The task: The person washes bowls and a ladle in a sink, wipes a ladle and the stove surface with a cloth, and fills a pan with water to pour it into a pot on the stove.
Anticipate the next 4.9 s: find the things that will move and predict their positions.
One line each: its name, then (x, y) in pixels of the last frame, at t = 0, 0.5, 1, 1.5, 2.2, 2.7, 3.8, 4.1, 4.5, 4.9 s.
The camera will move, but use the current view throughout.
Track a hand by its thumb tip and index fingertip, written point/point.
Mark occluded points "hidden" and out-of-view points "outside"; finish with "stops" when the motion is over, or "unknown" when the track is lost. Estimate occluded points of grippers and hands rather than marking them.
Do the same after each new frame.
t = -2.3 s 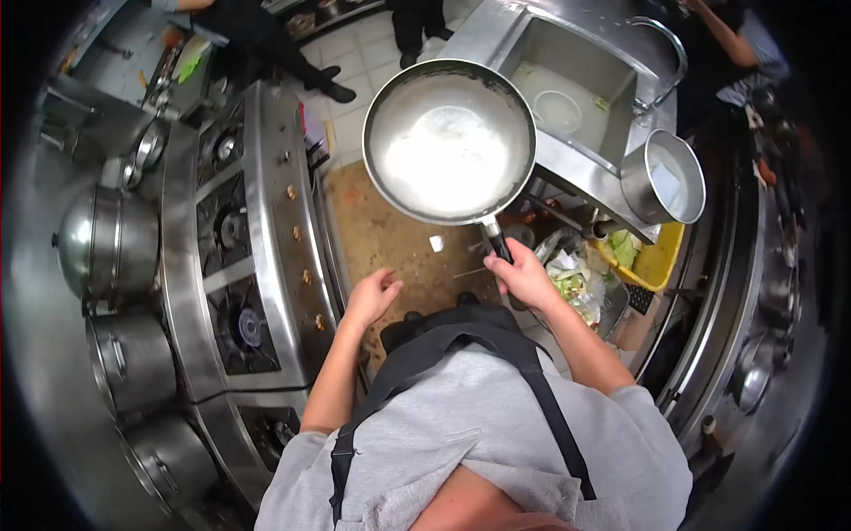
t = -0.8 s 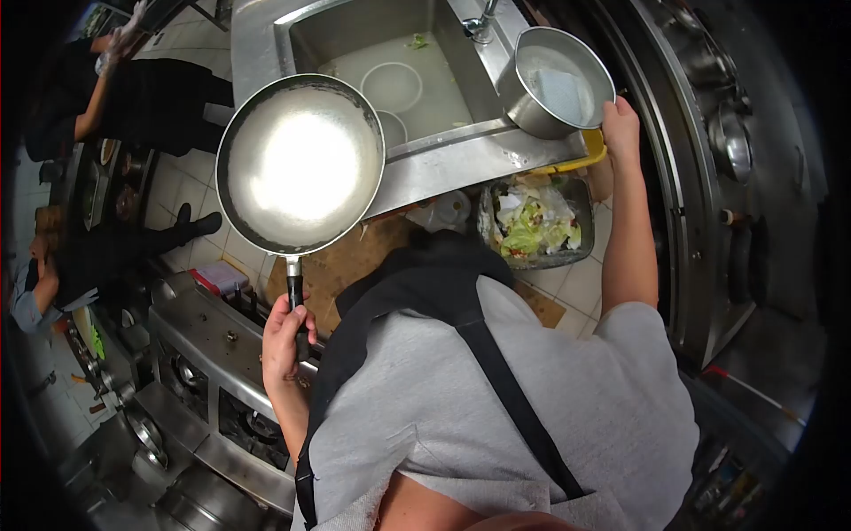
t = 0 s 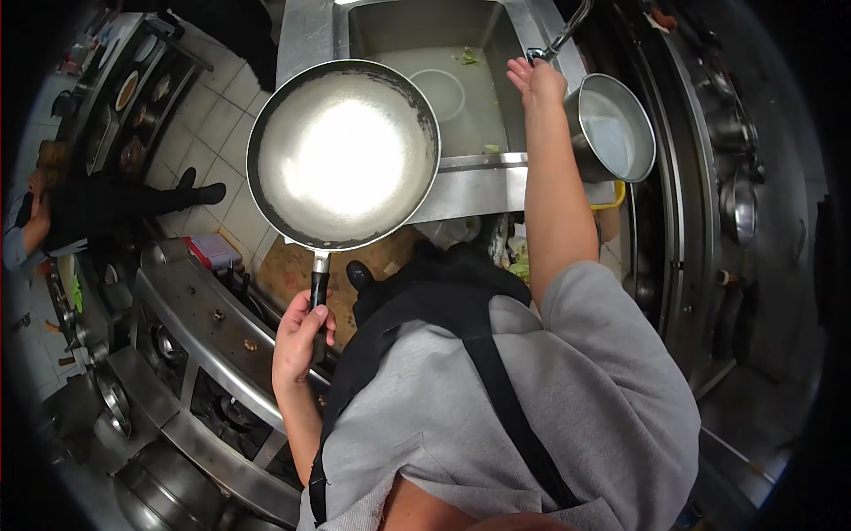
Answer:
red frying pan with black handle: (343, 155) (341, 154) (370, 140) (433, 118) (456, 129) (460, 123) (449, 110) stops
chrome gooseneck faucet: (572, 24) outside outside (557, 42) (583, 20) stops
left hand: (323, 304)/(331, 292) (323, 303)/(330, 292) (352, 292)/(354, 275) (396, 257)/(401, 242) (397, 268)/(401, 248) (401, 257)/(402, 245) (372, 249)/(363, 234) stops
right hand: (534, 54)/(529, 56) (520, 24)/(522, 26) outside (548, 10)/(561, 28) (650, 159)/(653, 154) (668, 145)/(672, 129) (518, 130)/(516, 123) (526, 116)/(520, 113) (530, 117)/(517, 121) (530, 118)/(517, 121)

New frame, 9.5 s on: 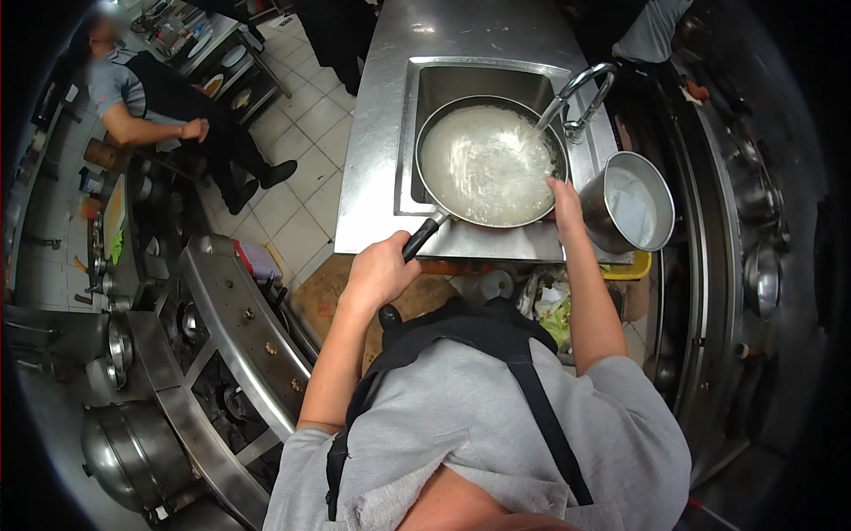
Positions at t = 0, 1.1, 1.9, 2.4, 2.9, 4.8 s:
right hand: (551, 174)/(547, 171) (551, 175)/(545, 172) (573, 115)/(576, 98) (573, 111)/(565, 97) stops

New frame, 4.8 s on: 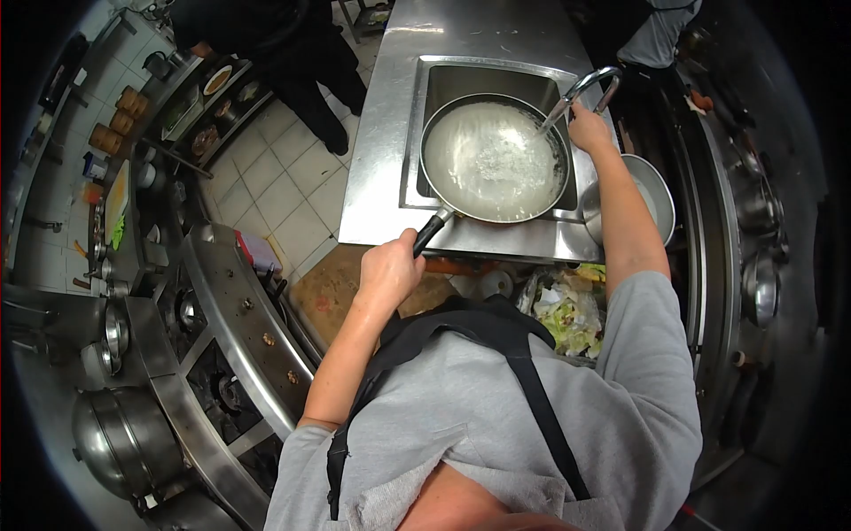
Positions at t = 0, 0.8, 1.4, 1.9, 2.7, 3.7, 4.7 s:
red frying pan with black handle: hidden (495, 158) (495, 155) (493, 154) (471, 166) (321, 490) outside
right hand: (579, 118)/(572, 101) (580, 125)/(580, 126) (572, 183)/(591, 171) (554, 159)/(538, 165) (543, 178)/(535, 178) (350, 404)/(343, 400) outside

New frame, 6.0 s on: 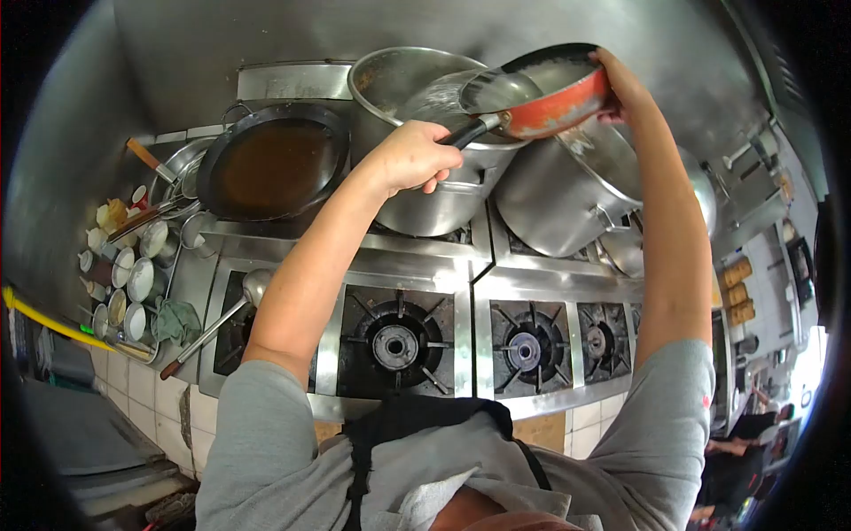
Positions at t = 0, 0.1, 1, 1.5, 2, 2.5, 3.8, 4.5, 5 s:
red frying pan with black handle: (539, 93) (538, 90) (693, 230) outside outside outside outside stops
left hand: (459, 160)/(455, 163) (464, 164)/(461, 166) (596, 304)/(597, 277) (606, 527)/(617, 518) outside outside outside (438, 515)/(460, 512) (442, 511)/(460, 512)
right hand: (591, 48)/(592, 82) (584, 39)/(586, 71) (740, 275)/(729, 244) outside outside outside outside outside outside

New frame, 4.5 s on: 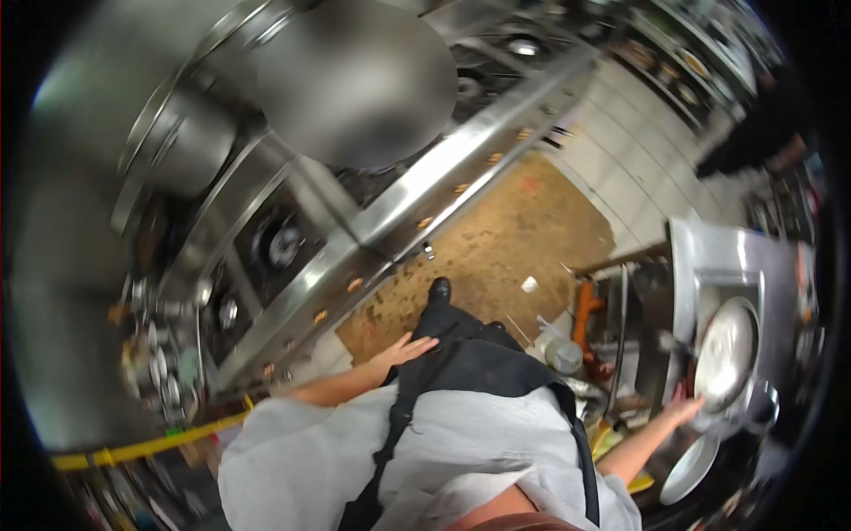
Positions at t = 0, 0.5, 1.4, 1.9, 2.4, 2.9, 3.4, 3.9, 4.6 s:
left hand: (414, 362)/(434, 345) (410, 355)/(433, 345) (413, 351)/(441, 343) (419, 347)/(438, 338) (425, 348)/(443, 331) (420, 349)/(440, 335) stops

